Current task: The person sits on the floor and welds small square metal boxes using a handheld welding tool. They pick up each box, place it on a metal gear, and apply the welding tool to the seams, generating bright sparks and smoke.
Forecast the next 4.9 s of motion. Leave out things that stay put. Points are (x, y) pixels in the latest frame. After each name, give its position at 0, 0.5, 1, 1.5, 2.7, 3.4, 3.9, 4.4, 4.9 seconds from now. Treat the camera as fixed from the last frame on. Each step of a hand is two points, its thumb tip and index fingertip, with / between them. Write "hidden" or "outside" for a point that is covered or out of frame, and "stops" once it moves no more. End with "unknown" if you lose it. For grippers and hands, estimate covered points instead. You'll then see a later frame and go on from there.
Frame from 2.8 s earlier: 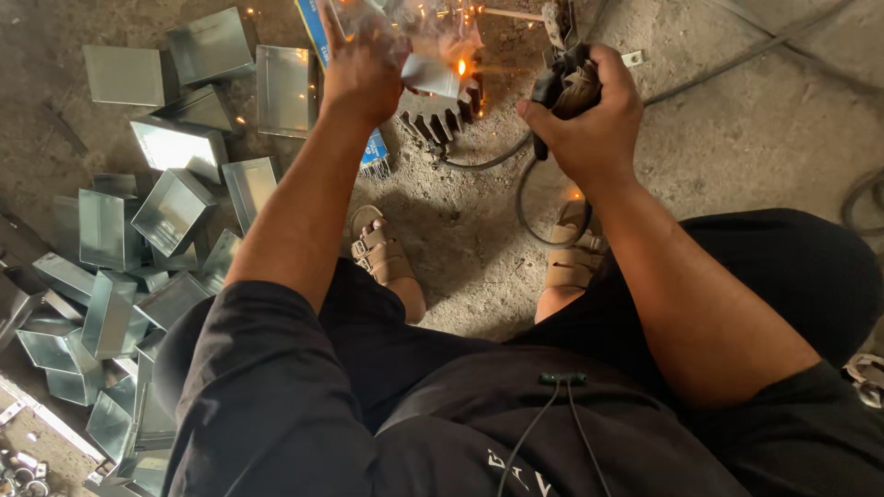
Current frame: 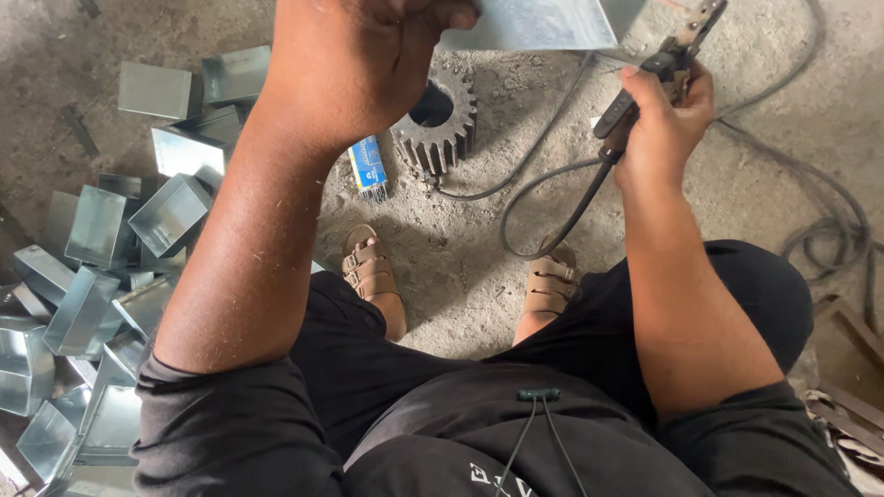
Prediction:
welding electrode holder with rod: (660, 76) (574, 107) (523, 135) (516, 138) (561, 106) (608, 79) (654, 58) (622, 62) (637, 121)
small galvanized metal box: (532, 21) (420, 141) (418, 135) (419, 135) (416, 132) (433, 75) (407, 31) (382, 20) (382, 20)
left hand: (435, 14)/(455, 12) (391, 130)/(420, 126) (400, 111)/(405, 102) (399, 112)/(404, 103) (398, 106)/(411, 102) (422, 28)/(435, 32) (431, 7)/outside (307, 121)/(292, 83) (273, 198)/(259, 199)
right hand: (633, 72)/(667, 55) (546, 131)/(582, 92) (503, 171)/(533, 112) (498, 171)/(526, 115) (529, 128)/(582, 72) (579, 90)/(611, 66) (629, 50)/(650, 41) (619, 49)/(616, 48) (608, 128)/(632, 104)

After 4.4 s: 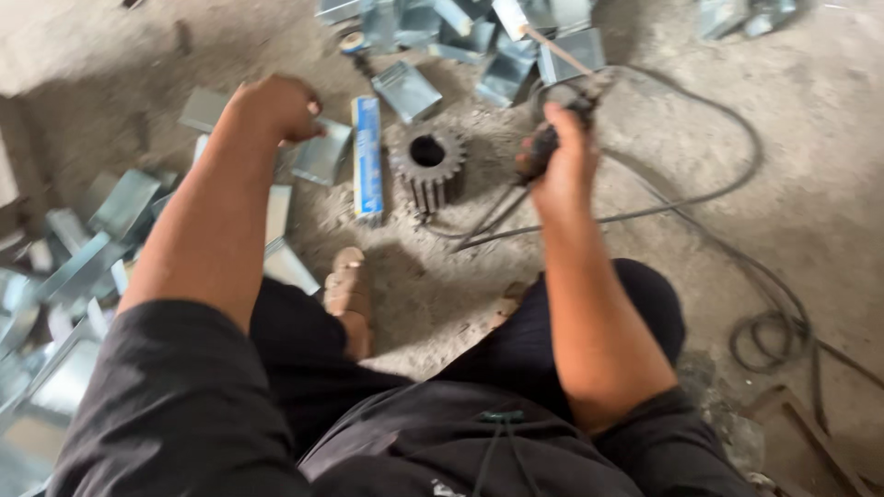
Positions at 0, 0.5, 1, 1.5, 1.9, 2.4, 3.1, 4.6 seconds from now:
welding electrode holder with rod: (564, 121) (581, 175) (566, 155) (529, 122) (527, 122) (540, 143) (514, 159) (497, 167)
small galvanized metal box: (287, 268) (287, 268) (284, 270) (268, 179) (406, 123) (432, 164) (431, 143) (433, 142)
left hand: (324, 137)/(320, 110) (281, 207)/(269, 207) (332, 255)/(334, 263) (276, 185)/(268, 191) (381, 156)/(394, 142) (430, 182)/(427, 156) (415, 160)/(423, 137) (413, 158)/(417, 139)
right hand: (559, 109)/(561, 113) (558, 178)/(579, 163) (545, 165)/(559, 143) (503, 143)/(526, 124) (499, 142)/(525, 127) (515, 154)/(542, 143) (489, 179)/(520, 160) (482, 186)/(501, 167)

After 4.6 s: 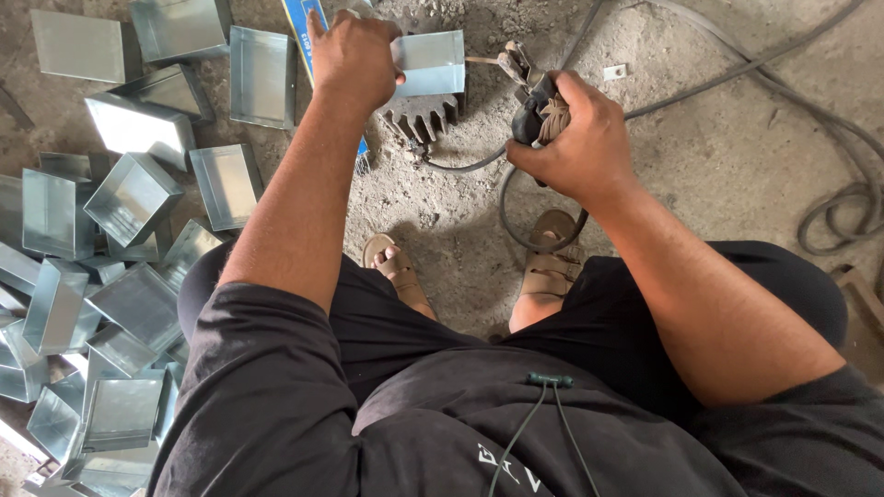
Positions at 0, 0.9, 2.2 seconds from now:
right hand: (514, 139)/(540, 104) (516, 132)/(545, 85) (515, 128)/(552, 88)

